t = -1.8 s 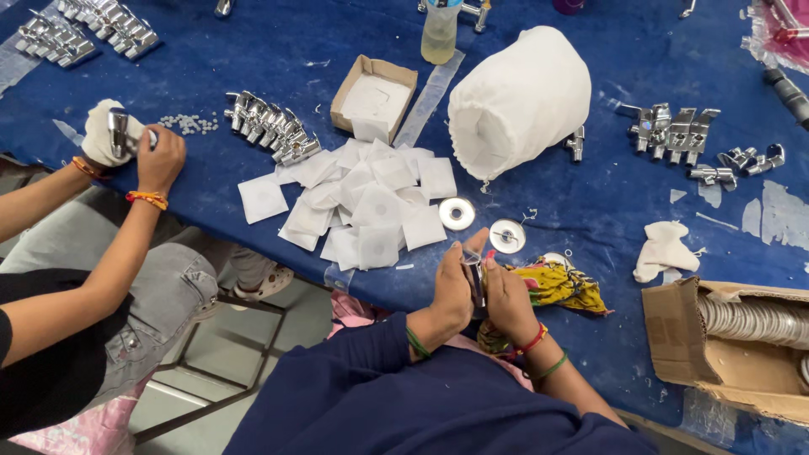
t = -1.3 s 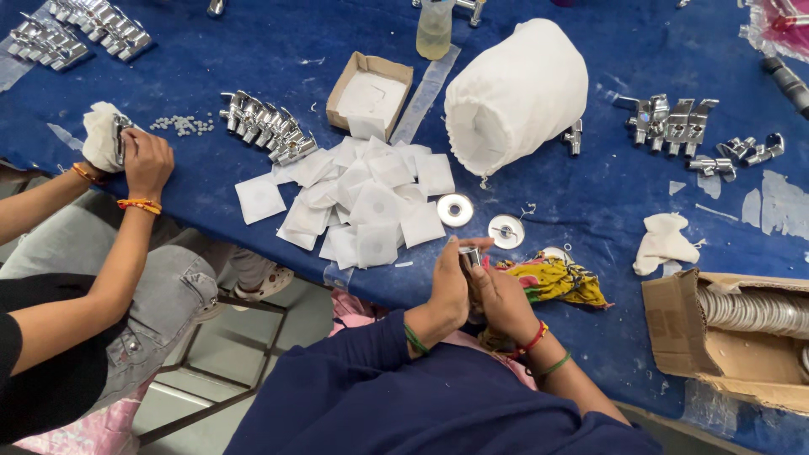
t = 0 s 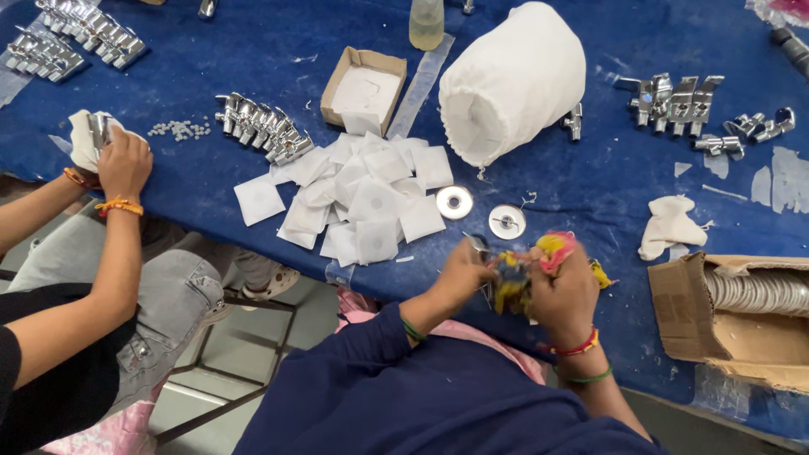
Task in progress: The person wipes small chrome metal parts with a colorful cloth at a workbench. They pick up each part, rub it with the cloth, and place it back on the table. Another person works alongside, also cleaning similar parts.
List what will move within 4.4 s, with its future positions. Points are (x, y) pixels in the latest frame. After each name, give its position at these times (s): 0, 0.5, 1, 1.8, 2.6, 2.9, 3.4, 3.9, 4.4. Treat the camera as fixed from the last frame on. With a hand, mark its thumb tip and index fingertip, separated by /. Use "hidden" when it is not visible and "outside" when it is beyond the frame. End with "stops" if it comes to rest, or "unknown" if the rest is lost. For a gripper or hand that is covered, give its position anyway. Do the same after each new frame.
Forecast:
colorful yellow patterned cloth: (541, 268) (534, 270) (526, 258) (624, 268) (575, 281) (568, 280) stops
chrome angle valve: (483, 263) (514, 318) (513, 315) (503, 278) (417, 224) (414, 216) (367, 209) (245, 185) (294, 155)
left hand: (497, 272)/(488, 253) (520, 330)/(521, 310) (505, 328)/(513, 313) (517, 301)/(526, 301) (379, 203)/(417, 193) (397, 203)/(406, 185) (353, 201)/(362, 191) (236, 197)/(248, 186) (301, 166)/(288, 157)
right hand: (531, 257)/(540, 252) (503, 264)/(493, 254) (510, 255)/(495, 242) (703, 268)/(719, 251) (580, 237)/(588, 247) (578, 236)/(585, 247) (577, 233)/(582, 244) (575, 234)/(581, 243) (577, 232)/(577, 237)

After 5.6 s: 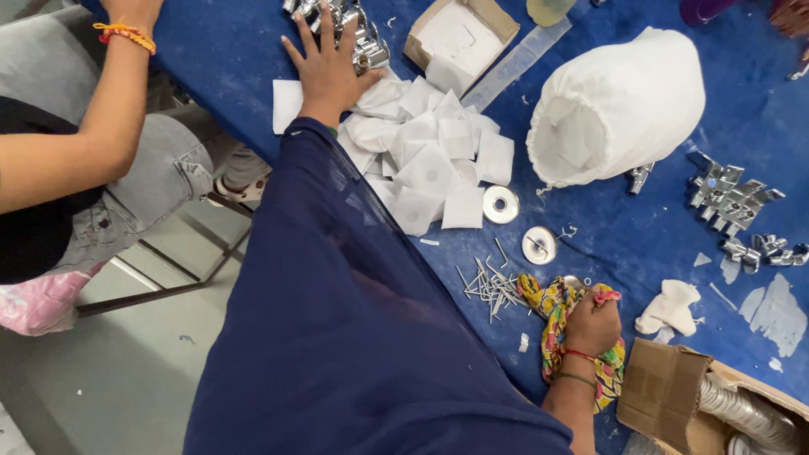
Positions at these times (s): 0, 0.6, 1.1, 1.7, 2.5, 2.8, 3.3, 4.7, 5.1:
chrome angle valve: (370, 54) (361, 32) (359, 39) (359, 39) (359, 39) (368, 41) (371, 60) (394, 88) (396, 89)
left hand: (381, 74)/(352, 17) (372, 52)/outside (383, 84)/(369, 53) (368, 82)/(368, 84) (410, 88)/(391, 73) (408, 93)/(382, 84) (406, 110)/(384, 102) (380, 99)/(380, 86) (380, 100)/(381, 66)

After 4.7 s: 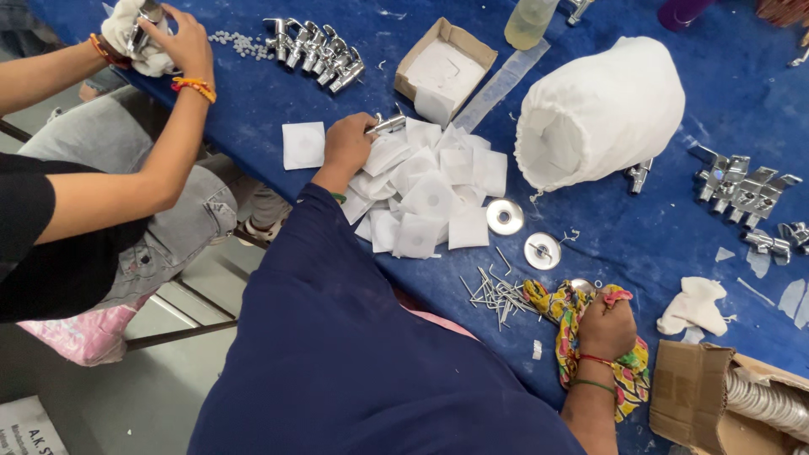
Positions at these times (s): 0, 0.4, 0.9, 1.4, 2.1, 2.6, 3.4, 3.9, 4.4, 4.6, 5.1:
colorful yellow patterned cloth: (571, 331) (571, 332) (569, 330) (569, 332) (567, 335) (566, 333) (565, 330) (579, 322) (607, 333) (617, 342) (634, 356)
chrome angle valve: (387, 124) (389, 125) (391, 124) (391, 127) (365, 77) (355, 82) stops
left hand: (376, 135)/(374, 123) (376, 135)/(373, 106) (385, 128)/(377, 117) (386, 132)/(386, 116) (357, 93)/(357, 79) (351, 99)/(348, 85) (438, 185)/(430, 161) (496, 326)/(508, 324) (494, 316)/(507, 307) (491, 316)/(504, 306) (491, 321)/(503, 314)
right hand: (604, 292)/(607, 304) (603, 292)/(607, 306) (601, 291)/(605, 305) (602, 290)/(604, 303) (597, 290)/(598, 304) (598, 291)/(599, 303) (595, 289)/(598, 301) (604, 315)/(625, 321) (684, 329)/(679, 333) (705, 348)/(694, 341) (750, 375)/(721, 345)

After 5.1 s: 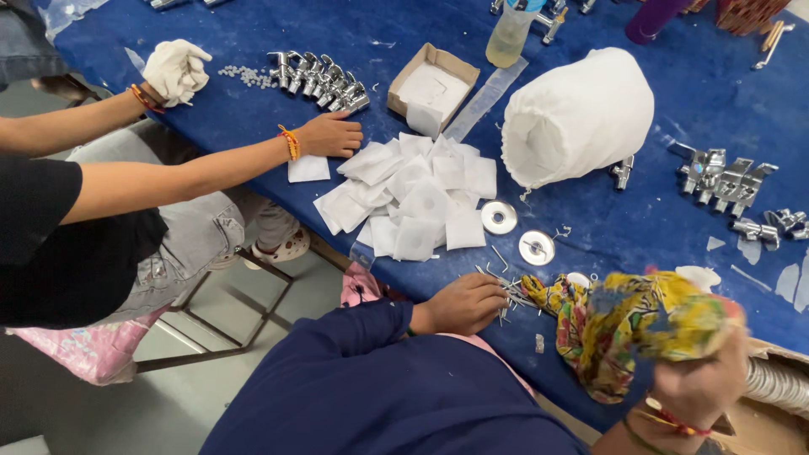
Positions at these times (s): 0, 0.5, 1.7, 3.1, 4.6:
colorful yellow patterned cloth: (632, 322) (664, 316) (580, 255) (564, 315) (565, 312)
chrome angle valve: (623, 171) (623, 171) hidden (522, 282) (491, 277)
left hand: (495, 312)/(506, 303) (496, 315)/(507, 304) (496, 317)/(497, 308) (492, 301)/(487, 298) (502, 299)/(493, 276)
right hand: (740, 323)/(710, 299) (741, 347)/(716, 297) (610, 168)/(630, 170) (543, 274)/(520, 264) (499, 285)/(504, 266)

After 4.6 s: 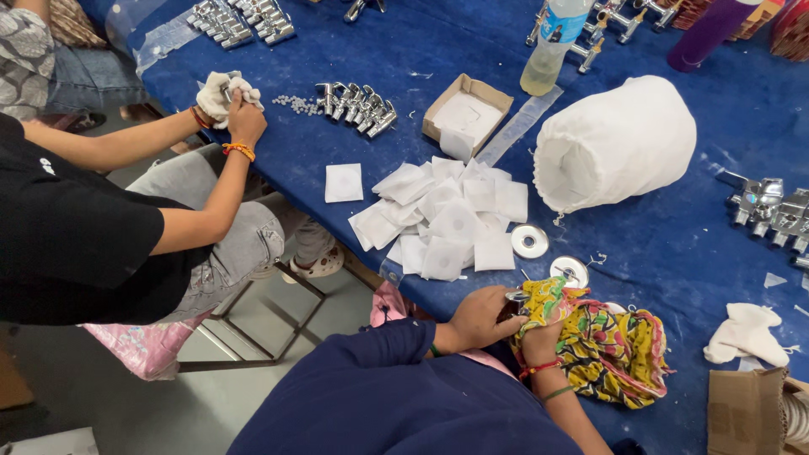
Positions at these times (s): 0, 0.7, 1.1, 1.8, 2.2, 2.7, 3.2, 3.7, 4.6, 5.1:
chrome angle valve: (516, 298) (508, 265) hidden hidden hidden hidden hidden (525, 273) (526, 284) (498, 269)
left hand: (524, 321)/(517, 297) (522, 256)/(538, 268) (509, 270)/(527, 257) (503, 269)/(514, 258) (511, 270)/(527, 272) (510, 266)/(512, 256) (517, 264)/(531, 255) (538, 286)/(539, 256) (538, 284)/(554, 293) (497, 260)/(524, 275)
right hand: (526, 308)/(531, 289) (537, 289)/(531, 274) (538, 291)/(525, 295) (517, 295)/(526, 305) (529, 293)/(531, 293) (520, 293)/(514, 286) (523, 299)/(505, 304) (540, 288)/(530, 278) (552, 280)/(538, 281) (516, 297)/(524, 294)

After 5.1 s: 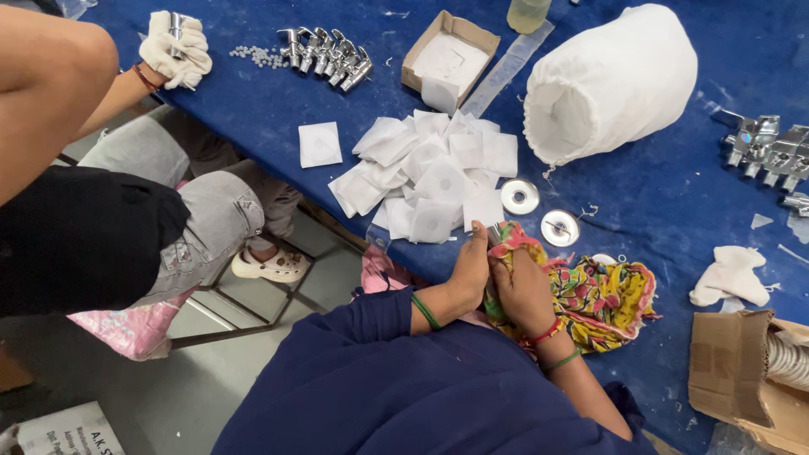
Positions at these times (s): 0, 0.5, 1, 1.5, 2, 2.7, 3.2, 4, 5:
chrome angle valve: (479, 233) (489, 237) hidden hidden hidden (504, 297) (503, 290) (502, 276) (500, 271)
left hand: (478, 224)/(506, 238) (508, 237)/(502, 233) (522, 298)/(529, 278) (506, 299)/(516, 285) (517, 307)/(526, 287) (516, 308)/(523, 297) (515, 311)/(526, 297) (517, 294)/(517, 285) (509, 280)/(511, 247)
right hand: (498, 261)/(506, 258) (518, 270)/(524, 268) (477, 270)/(485, 259) (466, 287)/(453, 272) (466, 269)/(466, 251) (479, 257)/(476, 247) (478, 266)/(474, 254) (541, 234)/(527, 235) (516, 260)/(507, 239)

